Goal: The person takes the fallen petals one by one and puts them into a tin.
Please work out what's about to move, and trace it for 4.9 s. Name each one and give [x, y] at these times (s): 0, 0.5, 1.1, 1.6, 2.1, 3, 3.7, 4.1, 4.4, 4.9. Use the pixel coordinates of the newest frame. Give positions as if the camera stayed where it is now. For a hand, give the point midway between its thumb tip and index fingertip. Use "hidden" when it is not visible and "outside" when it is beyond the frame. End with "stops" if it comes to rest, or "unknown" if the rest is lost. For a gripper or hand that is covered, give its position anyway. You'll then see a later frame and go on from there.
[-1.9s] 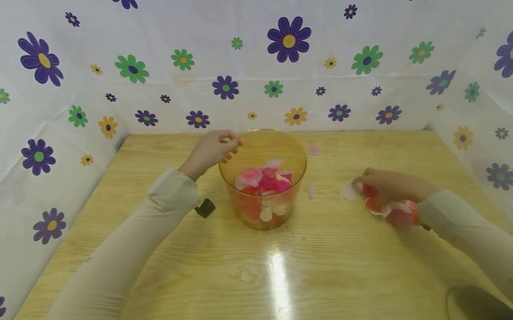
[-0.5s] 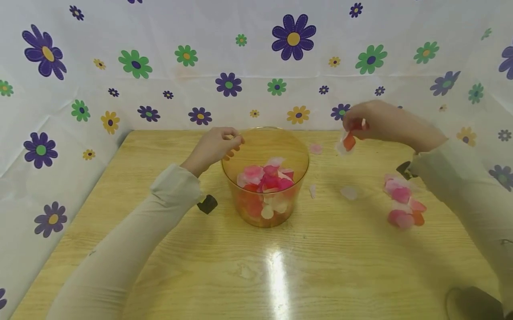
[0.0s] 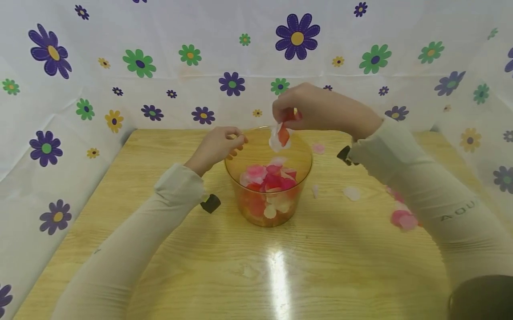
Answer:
bunch of red and white petals: [281, 136] [266, 181] [266, 181] [266, 181] [266, 181] [266, 181] hidden hidden hidden hidden
bunch of pink petals: [394, 193] [394, 193] [394, 193] [401, 187] [392, 175] [277, 160] [273, 174] stops
light pink petal: [319, 148] [319, 148] [319, 148] [319, 148] [319, 148] [319, 148] [319, 151] [349, 176] [354, 187] hidden
round white petal: [352, 193] [352, 193] [352, 193] [352, 193] [352, 193] [352, 193] [352, 193] [352, 193] [353, 193] [319, 189]
right hand: [275, 129] [275, 139] [368, 171] [377, 188] [371, 177] [278, 144] [302, 152] [326, 178] [334, 192] [306, 188]

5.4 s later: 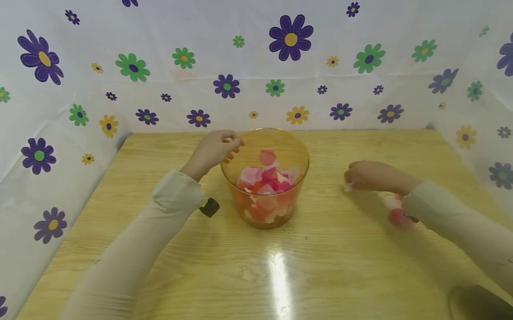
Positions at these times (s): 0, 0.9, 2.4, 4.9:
bunch of coral red and cream petals: [394, 202] [396, 200] [269, 179] hidden
right hand: [336, 187] [367, 188] [295, 157] [285, 148]

